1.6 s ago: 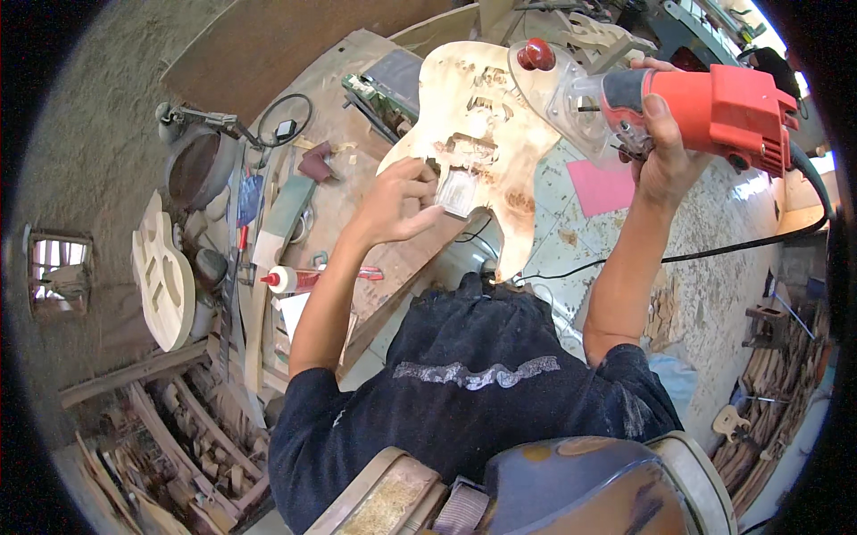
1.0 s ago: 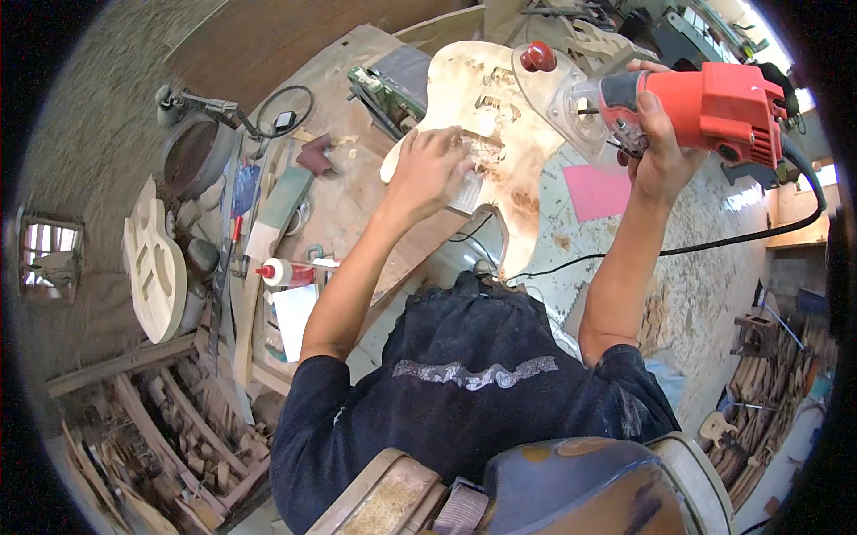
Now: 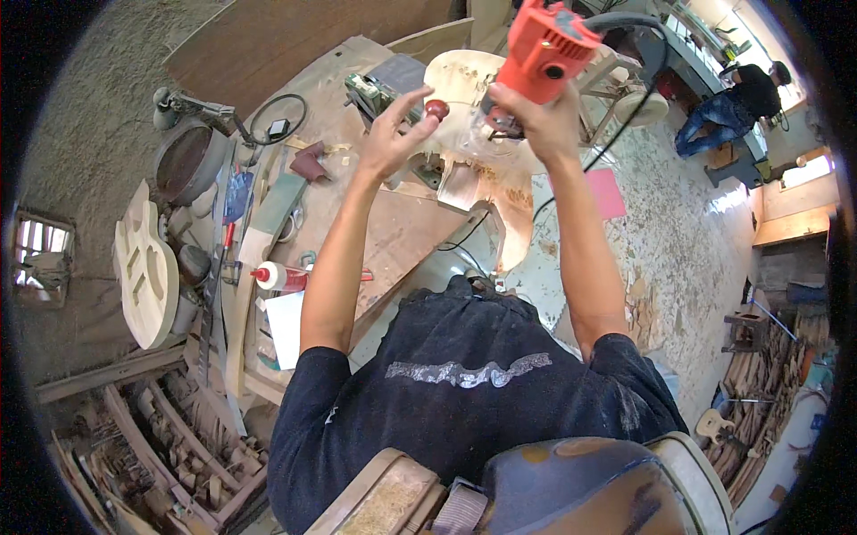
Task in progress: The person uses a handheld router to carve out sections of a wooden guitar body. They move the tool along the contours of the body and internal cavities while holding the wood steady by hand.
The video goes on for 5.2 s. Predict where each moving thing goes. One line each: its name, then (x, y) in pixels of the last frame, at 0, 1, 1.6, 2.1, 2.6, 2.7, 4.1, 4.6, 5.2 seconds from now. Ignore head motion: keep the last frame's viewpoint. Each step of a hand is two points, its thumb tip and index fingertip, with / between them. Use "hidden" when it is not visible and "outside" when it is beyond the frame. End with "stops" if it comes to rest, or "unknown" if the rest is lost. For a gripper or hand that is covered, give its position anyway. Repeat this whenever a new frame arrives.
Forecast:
orange handheld router with clear base: (525, 78) (493, 87) (470, 80) (469, 80) (463, 83) (459, 83) (480, 97) (496, 104) (511, 107)
left hand: (425, 112)/(424, 90) (434, 132)/(427, 118) (415, 127)/(413, 116) (413, 131)/(411, 119) (410, 134)/(408, 123) (408, 136)/(406, 125) (418, 146)/(418, 133) (428, 148)/(426, 133) (439, 152)/(434, 133)
right hand: (493, 90)/(508, 77) (462, 100)/(477, 87) (439, 94)/(456, 79) (439, 96)/(453, 90) (433, 100)/(448, 92) (429, 106)/(446, 87) (446, 114)/(461, 107) (460, 123)/(474, 109) (473, 124)/(486, 114)

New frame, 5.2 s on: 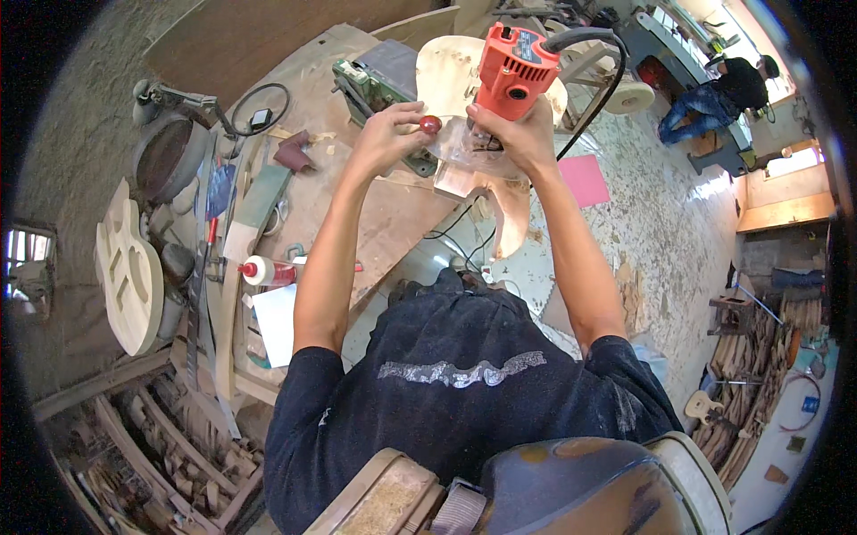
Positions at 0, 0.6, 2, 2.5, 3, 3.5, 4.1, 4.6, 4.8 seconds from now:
orange handheld router with clear base: (506, 94) (508, 94) (516, 97) (521, 96) (526, 95) (525, 90) (525, 84) (512, 81) (516, 81)
left hand: (431, 139)/(425, 119) (432, 136)/(429, 116) (437, 136)/(434, 117) (440, 135)/(433, 109) (448, 132)/(435, 107) (446, 128)/(439, 109) (445, 122)/(439, 107) stops
right hand: (470, 110)/(482, 100) (470, 111)/(482, 102) (476, 113)/(489, 102) (481, 111)/(493, 100) (486, 109)/(498, 101) (487, 103)/(499, 98) (486, 98)/(499, 86) (477, 94)/(491, 82) (477, 94)/(490, 84)

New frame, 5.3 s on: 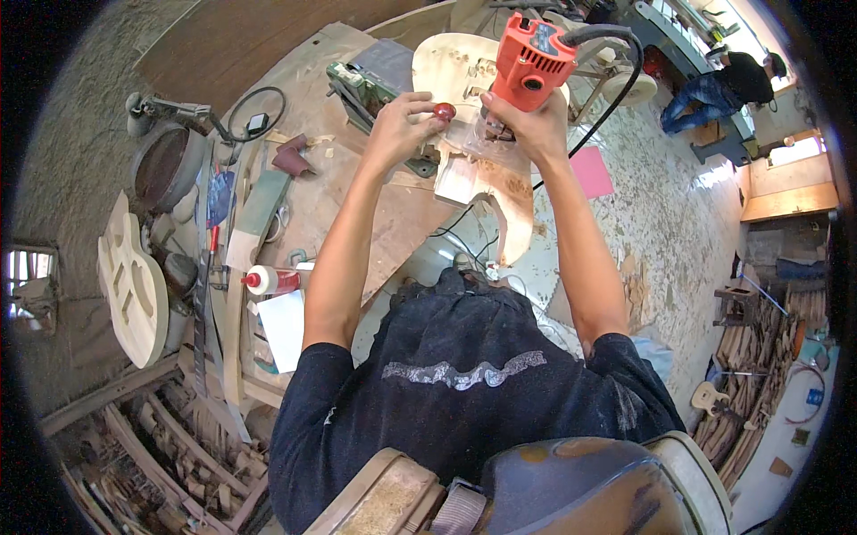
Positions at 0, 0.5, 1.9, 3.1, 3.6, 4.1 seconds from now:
orange handheld router with clear base: (524, 83) (525, 87) (523, 85) (463, 65) (461, 67) (455, 72)
left hand: (443, 124)/(436, 107) (446, 127)/(433, 109) (445, 126)/(436, 111) (403, 113)/(399, 105) (400, 118)/(396, 108) (397, 123)/(392, 112)
right hand: (484, 100)/(498, 90) (486, 103)/(503, 95) (485, 101)/(498, 92) (430, 82)/(447, 71) (426, 87)/(444, 74) (419, 96)/(439, 73)

